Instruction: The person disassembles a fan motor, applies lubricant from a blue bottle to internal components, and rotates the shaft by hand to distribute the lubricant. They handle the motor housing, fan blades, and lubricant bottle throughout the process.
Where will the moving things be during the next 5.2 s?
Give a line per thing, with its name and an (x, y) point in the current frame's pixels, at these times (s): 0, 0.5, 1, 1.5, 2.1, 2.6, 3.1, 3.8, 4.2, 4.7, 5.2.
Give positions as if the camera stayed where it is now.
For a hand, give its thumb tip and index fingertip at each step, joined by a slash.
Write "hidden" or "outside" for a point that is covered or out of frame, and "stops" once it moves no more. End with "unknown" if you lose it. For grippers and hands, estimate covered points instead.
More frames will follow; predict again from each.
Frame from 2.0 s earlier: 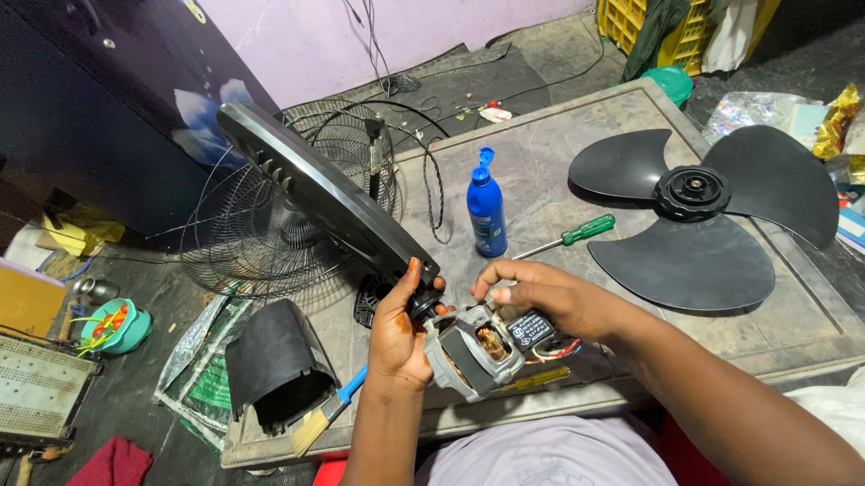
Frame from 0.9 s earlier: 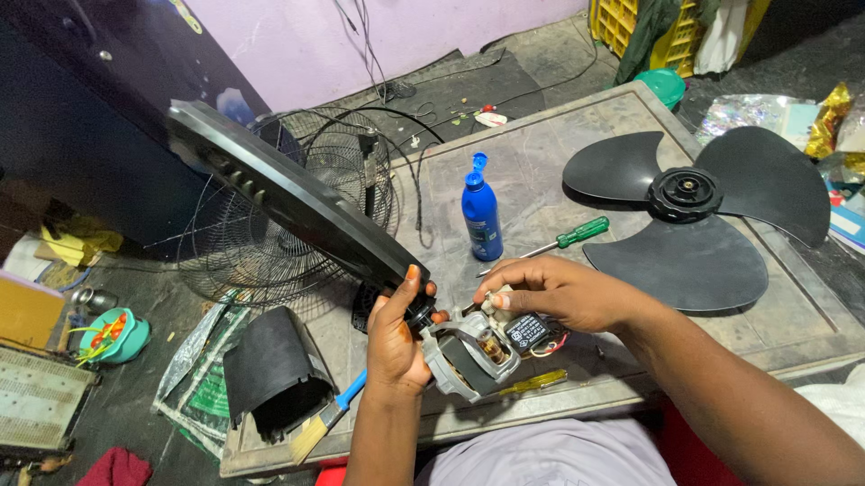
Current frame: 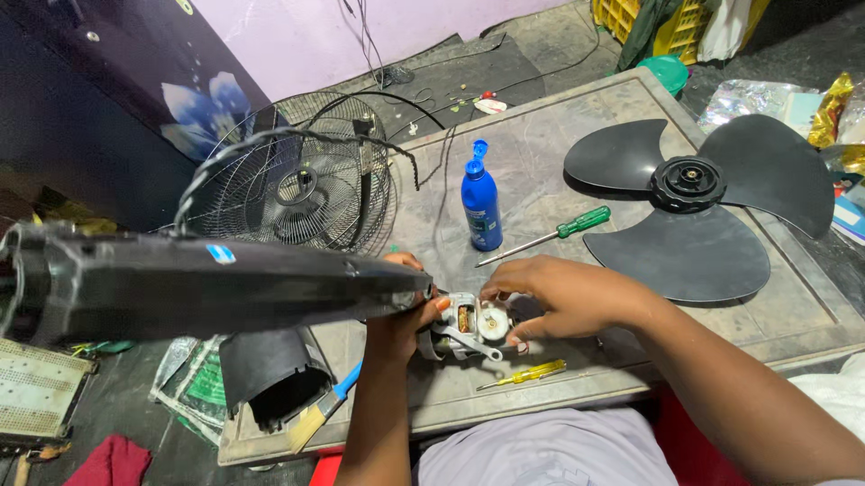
fan motor with black stand column: (291, 286) (318, 249) (357, 222) (381, 217) (395, 194) (395, 186) (351, 211) (343, 237) (278, 296) (281, 321) (279, 317)
left hand: (444, 305)/(418, 271) (452, 298)/(427, 290) (454, 283)/(441, 297) (457, 280)/(439, 272) (459, 276)/(443, 258) (459, 272)/(444, 255) (450, 276)/(438, 268) (451, 294)/(438, 287) (442, 304)/(424, 277) (430, 307)/(412, 274) (432, 304)/(414, 272)
right hand: (515, 347)/(484, 301) (505, 346)/(486, 310) (510, 336)/(491, 294) (514, 339)/(497, 289) (513, 331)/(503, 294) (509, 328)/(500, 303) (511, 301)/(488, 293) (507, 320)/(492, 313) (509, 334)/(489, 312) (505, 357)/(484, 324) (527, 326)/(514, 297)

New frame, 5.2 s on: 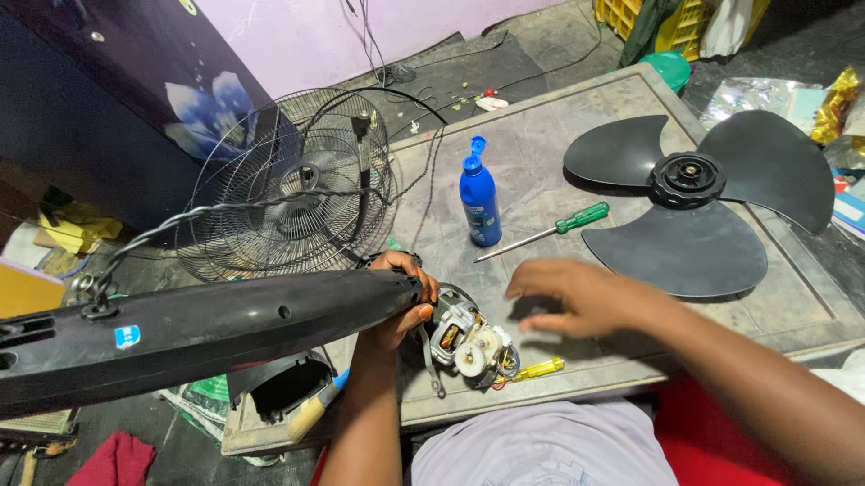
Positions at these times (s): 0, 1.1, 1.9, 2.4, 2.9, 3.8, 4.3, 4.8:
fan motor with black stand column: (277, 320) (271, 301) (270, 301) (268, 302) (269, 302) (270, 300) (279, 297) (279, 299)
blue lubricant bottle: (478, 201) (484, 217) (496, 275) (497, 269) (496, 269) (586, 153) outside hidden
left hand: (431, 306)/(412, 273) (414, 285)/(390, 257) (413, 287)/(389, 255) (412, 288)/(388, 255) (412, 287)/(388, 256) (414, 287)/(389, 257) (418, 286)/(392, 256) (419, 291)/(395, 260)
right hand: (526, 328)/(513, 299) (485, 245)/(479, 201) (522, 281)/(497, 248) (522, 271)/(494, 244) (526, 268)/(494, 243) (569, 194)/(584, 164) (812, 206)/(844, 176) (820, 321)/(841, 304)

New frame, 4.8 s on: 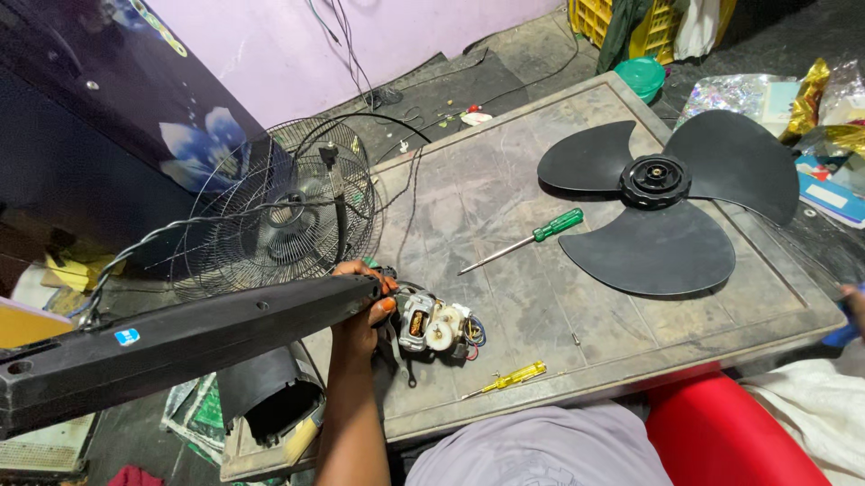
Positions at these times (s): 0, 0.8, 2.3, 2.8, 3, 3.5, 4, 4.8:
fan motor with black stand column: (257, 317) (253, 322) (253, 325) (284, 305) (301, 295) (318, 292) (337, 296) (340, 299)
left hand: (392, 300)/(368, 272) (387, 303)/(364, 271) (341, 312)/(333, 283) (316, 299)/(337, 271) (342, 279)/(360, 261) (366, 266)/(382, 259) (378, 258)/(402, 266) (424, 299)/(407, 321)
right hand: (801, 300)/(821, 282) (733, 358)/(741, 336) (770, 307)/(797, 274) (604, 335)/(602, 241) (486, 384)/(468, 258) (450, 332)/(457, 253) (470, 327)/(452, 256) (477, 331)/(450, 266)

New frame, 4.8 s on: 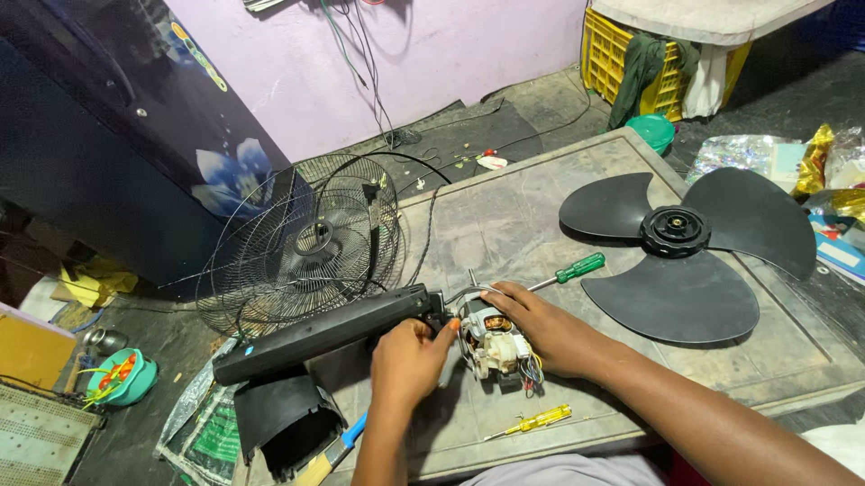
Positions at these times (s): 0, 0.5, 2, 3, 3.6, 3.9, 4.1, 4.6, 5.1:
left hand: (452, 323)/(432, 343) (477, 359)/(477, 347) (484, 375)/(476, 346) (483, 372)/(470, 340) (482, 370)/(469, 339) (486, 382)/(471, 345) (486, 381)/(473, 343) (484, 378)/(468, 344) (493, 372)/(473, 348)
right hand: (503, 356)/(481, 292) (504, 357)/(483, 293) (498, 355)/(482, 288) (507, 352)/(481, 285) (526, 383)/(482, 290) (525, 409)/(480, 291) (526, 412)/(480, 289) stops

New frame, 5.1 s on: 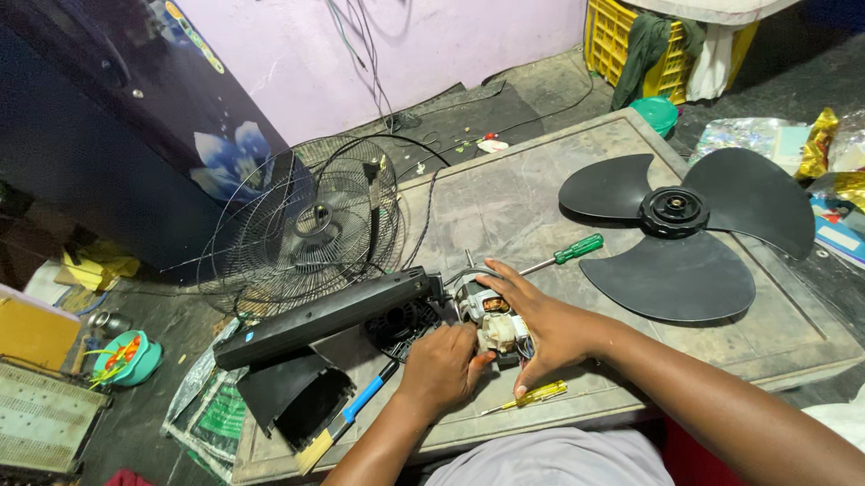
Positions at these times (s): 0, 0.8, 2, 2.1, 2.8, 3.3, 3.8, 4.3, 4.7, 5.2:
left hand: (493, 357)/(474, 334) (485, 361)/(465, 334) (488, 353)/(472, 325) (488, 349)/(472, 328) (473, 360)/(472, 331) (485, 362)/(467, 332) (484, 365)/(463, 329) (488, 345)/(463, 338) (483, 363)/(459, 348) (483, 362)/(463, 349)

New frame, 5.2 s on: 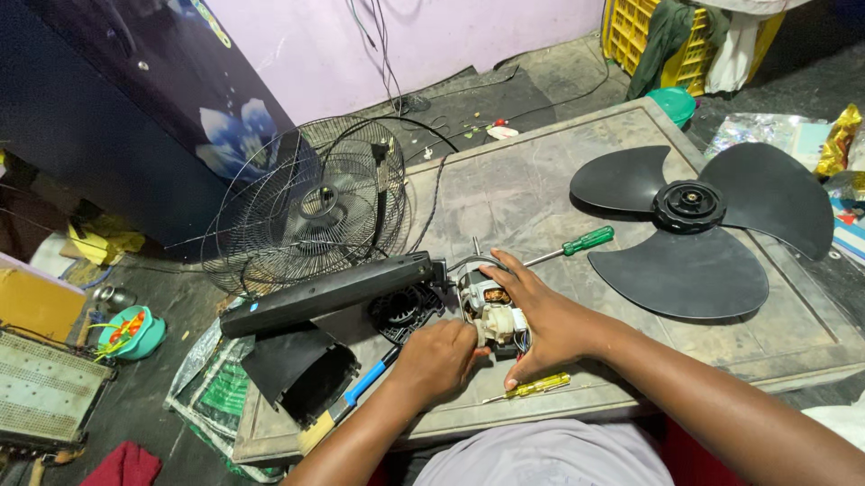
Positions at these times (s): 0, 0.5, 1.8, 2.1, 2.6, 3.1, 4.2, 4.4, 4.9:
left hand: (487, 356)/(467, 342) (470, 323)/(470, 347) (483, 356)/(465, 319) (475, 357)/(470, 326) (485, 354)/(469, 327) (475, 335)/(465, 336) (477, 337)/(475, 360) (474, 331)/(479, 360) (475, 347)/(463, 345)

